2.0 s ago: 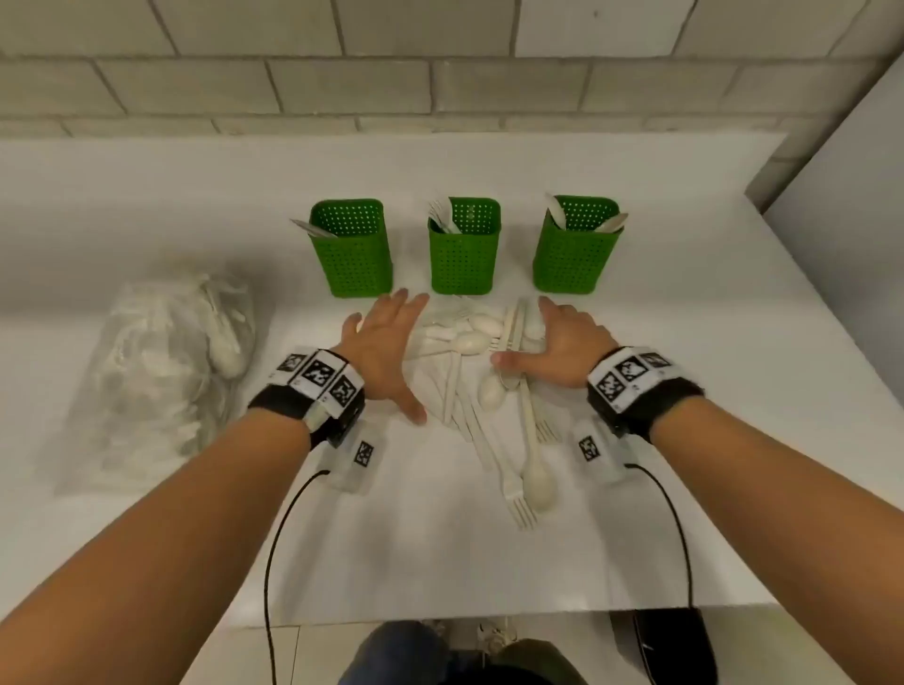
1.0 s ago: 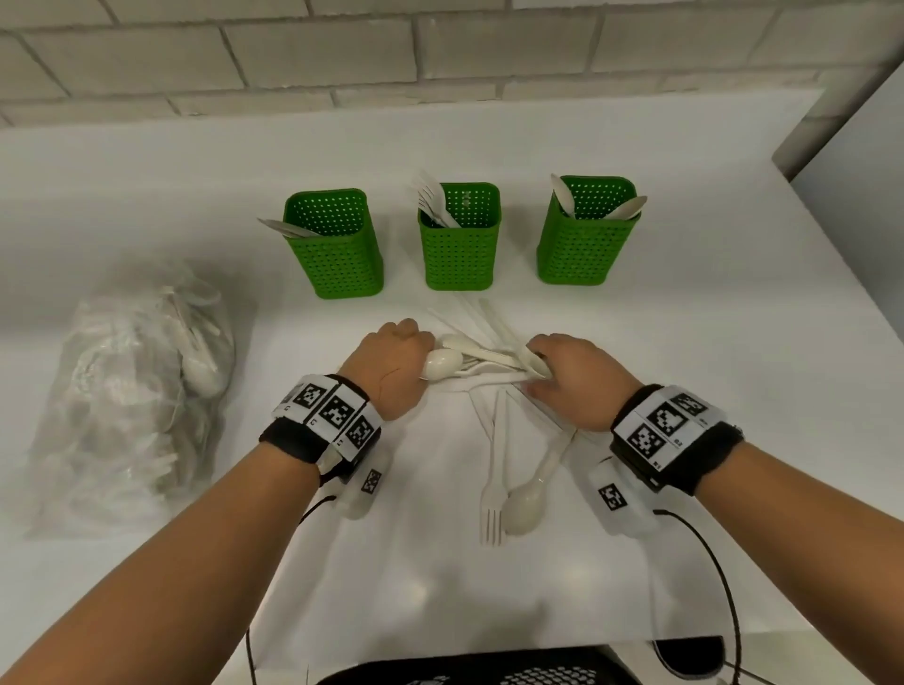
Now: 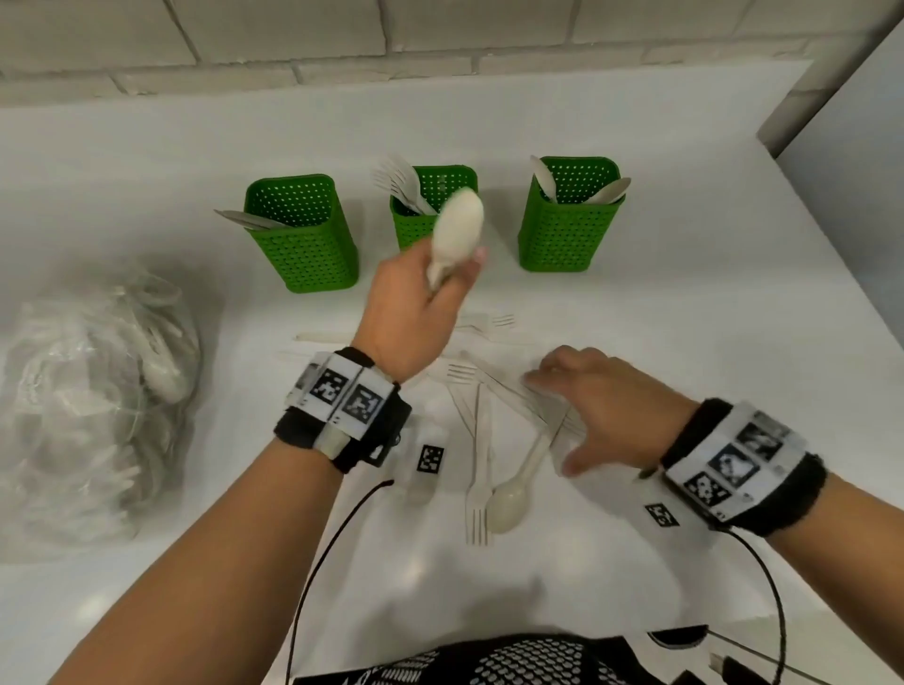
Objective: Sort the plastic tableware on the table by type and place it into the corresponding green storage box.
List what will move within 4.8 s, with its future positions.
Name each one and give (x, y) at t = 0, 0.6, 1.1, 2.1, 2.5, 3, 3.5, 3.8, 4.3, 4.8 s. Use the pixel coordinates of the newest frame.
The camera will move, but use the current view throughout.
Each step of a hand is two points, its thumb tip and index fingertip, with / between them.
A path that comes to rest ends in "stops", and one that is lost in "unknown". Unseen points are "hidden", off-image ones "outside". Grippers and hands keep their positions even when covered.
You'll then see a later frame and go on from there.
bunch of white plastic cutlery: (449, 257) (521, 329) (345, 333) (323, 352) (374, 384) (407, 390) (351, 308) (413, 314) (368, 306) (287, 316)
left hand: (475, 255)/(457, 292) (550, 395)/(528, 345) (376, 328)/(398, 365) (346, 402)/(326, 382) (354, 410)/(351, 396) (389, 428)/(375, 407) (405, 334)/(385, 343) (462, 358)/(460, 342) (437, 324)/(406, 332) (348, 295)/(349, 306)
right hand: (554, 470)/(521, 380) (547, 350)/(540, 338) (512, 435)/(513, 436) (468, 438)/(471, 435) (421, 413)/(446, 380) (480, 393)/(496, 356) (484, 304)/(495, 315) (431, 278)/(427, 290) (419, 348)/(420, 362) (374, 377)/(362, 350)

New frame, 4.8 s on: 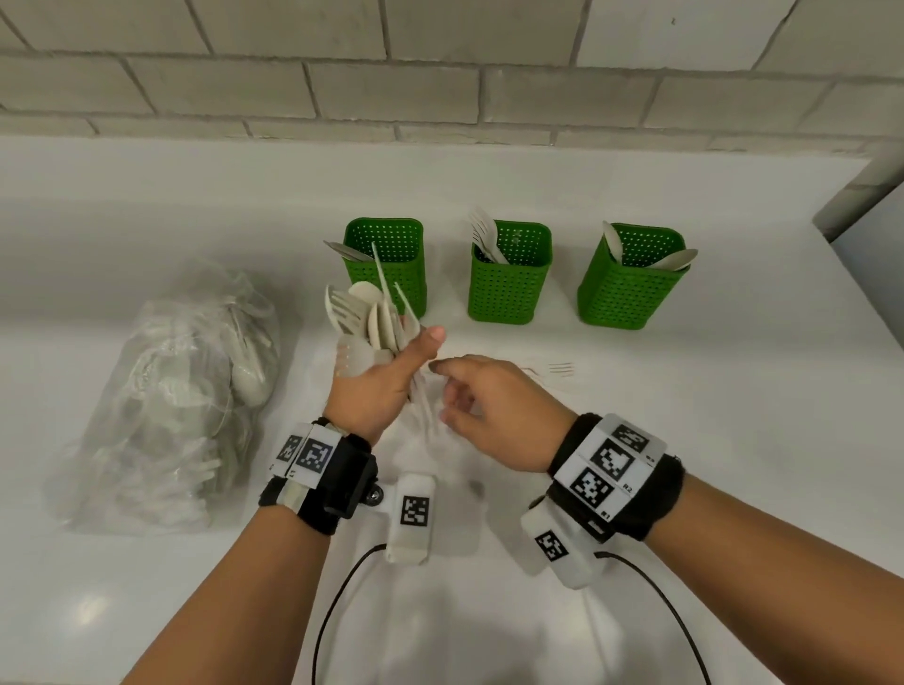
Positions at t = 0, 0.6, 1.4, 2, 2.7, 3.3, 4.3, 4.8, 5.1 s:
bunch of white plastic cutlery: (379, 339) (372, 335) (375, 381) (374, 331) (479, 327) (464, 336) (480, 346) (459, 344) (461, 341)
left hand: (434, 327)/(429, 337) (415, 340)/(419, 349) (433, 407)/(423, 394) (415, 361)/(415, 345) (514, 354)/(510, 345) (501, 326)/(506, 322) (514, 381)/(514, 337) (490, 358)/(496, 346) (486, 353)/(488, 336)
right hand: (443, 405)/(433, 378) (556, 352)/(547, 349) (428, 381)/(398, 360) (491, 385)/(509, 405) (454, 411)/(501, 302) (516, 361)/(521, 384) (476, 395)/(466, 350) (482, 374)/(491, 388) (496, 360)/(479, 359)

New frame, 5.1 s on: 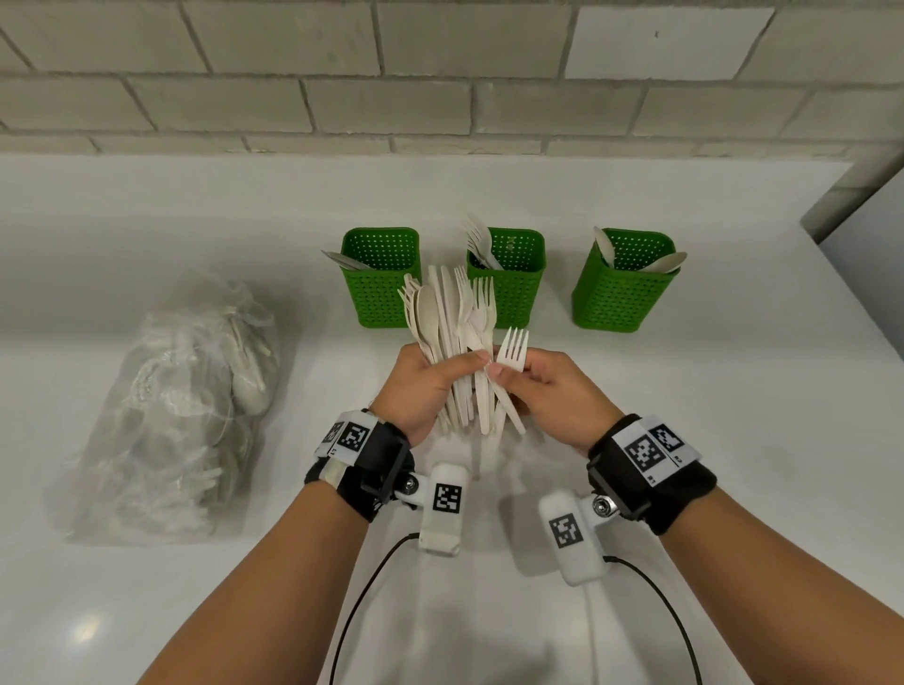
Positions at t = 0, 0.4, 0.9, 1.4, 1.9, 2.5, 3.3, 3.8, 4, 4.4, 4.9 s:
bunch of white plastic cutlery: (458, 346) (463, 351) (456, 356) (443, 350) (470, 351) (463, 354) (454, 354) (451, 354) (480, 347) (488, 358) (479, 370)
left hand: (482, 357)/(485, 341) (492, 367)/(499, 354) (493, 371)/(491, 348) (489, 362)/(487, 355) (511, 389)/(514, 358) (495, 366)/(498, 367) (494, 374)/(490, 399) (472, 338)/(483, 350) (496, 351)/(506, 370) (490, 366)/(512, 383) (494, 383)/(502, 382)
right hand: (493, 364)/(476, 363) (507, 338)/(494, 358) (500, 340)/(483, 346) (523, 309)/(523, 336) (471, 361)/(481, 360) (529, 303)/(523, 318) (495, 380)/(500, 373) (519, 315)/(518, 347) (481, 341)/(489, 355) (479, 344)/(480, 353) (536, 293)/(531, 312)

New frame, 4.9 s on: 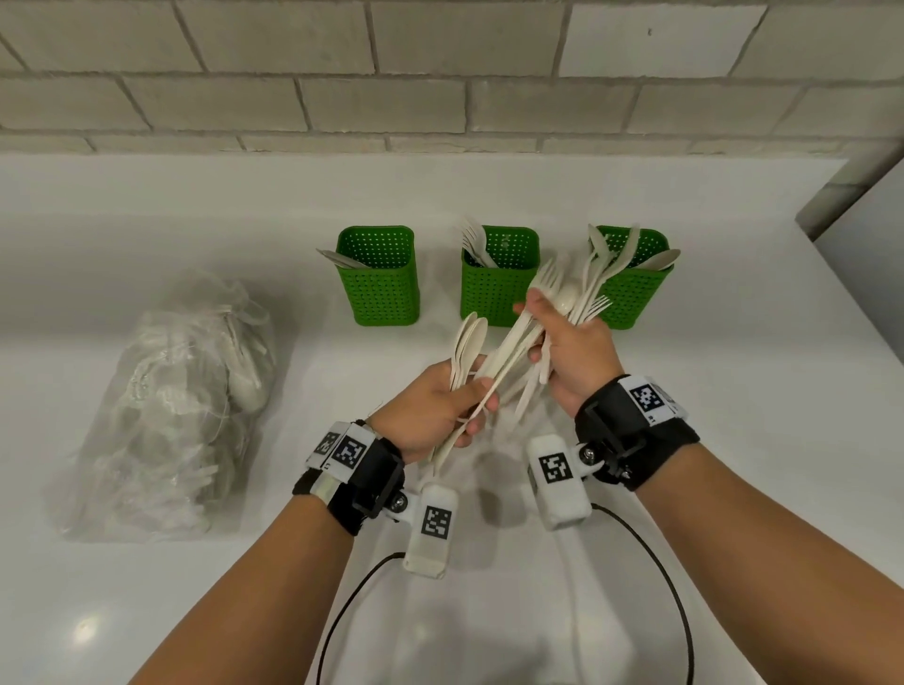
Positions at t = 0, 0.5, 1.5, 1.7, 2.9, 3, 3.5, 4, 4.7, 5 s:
bunch of white plastic cutlery: (473, 367) (466, 367) (455, 328) (447, 325) (450, 344) (456, 348) (453, 378) stops
white plastic knives: hidden hidden hidden hidden hidden hidden hidden hidden (500, 301) (501, 272)
left hand: (489, 380)/(496, 379) (471, 387)/(488, 391) (505, 347)/(502, 323) (490, 332)/(489, 311) (483, 361)/(486, 351) (487, 365)/(486, 358) (491, 412)/(507, 403) (486, 405)/(503, 390) (478, 400)/(483, 396) (475, 401)/(482, 398)
right hand: (530, 291)/(525, 310) (482, 399)/(498, 390) (437, 355)/(447, 330) (445, 358)/(452, 315) (499, 333)/(484, 326) (497, 300)/(482, 289) (499, 334)/(496, 326) (481, 312)/(481, 309) (448, 323)/(477, 334) (530, 212)/(522, 227)

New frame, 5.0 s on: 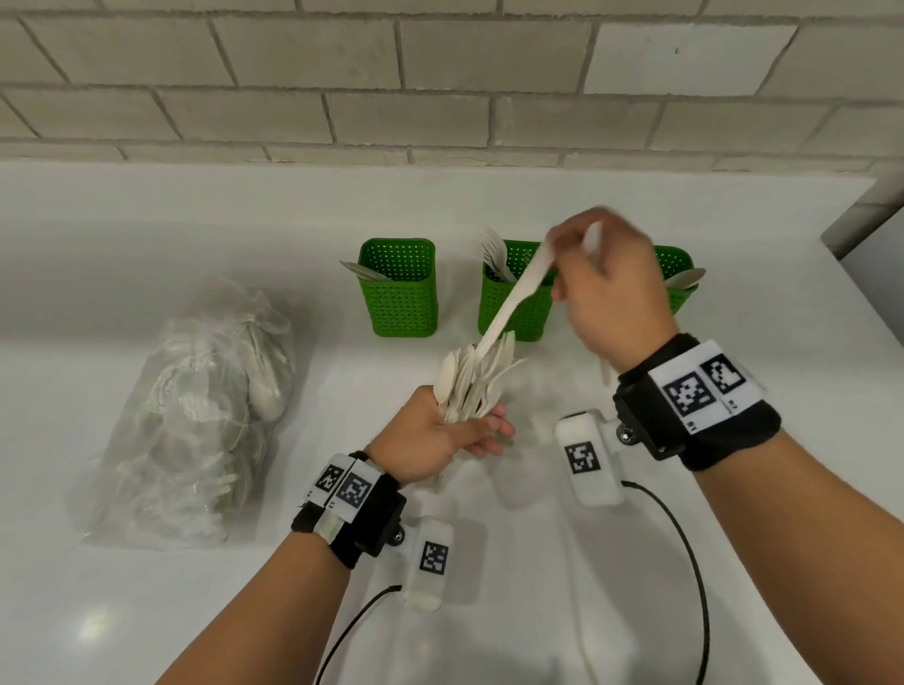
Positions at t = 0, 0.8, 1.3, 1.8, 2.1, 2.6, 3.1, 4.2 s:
bunch of white plastic cutlery: (469, 388) (459, 401) (412, 374) (389, 333) (382, 308) (444, 329) (395, 344) (381, 345)
white plastic knives: (525, 290) (539, 333) (598, 269) (589, 335) (572, 344) (515, 355) (524, 353) (372, 258)
left hand: (494, 417)/(501, 414) (494, 435)/(512, 421) (453, 377)/(460, 372) (434, 326)/(431, 324) (418, 319)/(416, 343) (475, 343)/(480, 350) (440, 346)/(443, 343) (420, 347)/(437, 341)
right hand: (557, 231)/(548, 245) (489, 350)/(520, 367) (613, 231)/(611, 269) (562, 305)/(554, 328) (563, 296)/(536, 308) (467, 358)/(474, 350) (501, 357)/(515, 386) (388, 298)/(406, 316)

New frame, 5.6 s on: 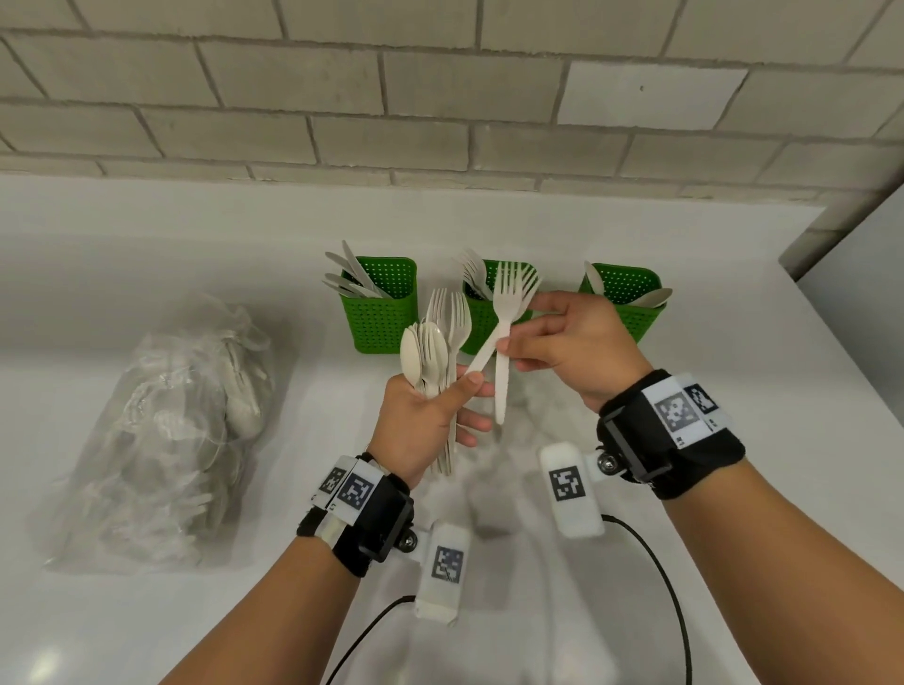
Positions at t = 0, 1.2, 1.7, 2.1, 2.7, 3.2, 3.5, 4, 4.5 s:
bunch of white plastic cutlery: (435, 370) (429, 357) (434, 379) (410, 380) (417, 373) (412, 372) (428, 371) (450, 375) (448, 360)
white plastic fork: (504, 336) (454, 318) (480, 339) (528, 248) (486, 273) stops
white plastic fork: hidden hidden (461, 323) (568, 213) (522, 254) (544, 211) (478, 257) stops
left hand: (475, 373)/(477, 374) (467, 352)/(476, 361) (468, 368)/(495, 386) (444, 368)/(466, 393) (454, 369)/(475, 386) (451, 370)/(470, 388) (475, 376)/(483, 391) (492, 379)/(477, 404) (467, 373)/(455, 352)
right hand: (498, 342)/(513, 311) (431, 327)/(459, 343) (457, 296)/(456, 319) (570, 167)/(560, 184) (503, 243)/(506, 255) (542, 194)/(569, 219) (478, 252)/(498, 245) (473, 333)/(474, 315) (436, 372)/(470, 370)

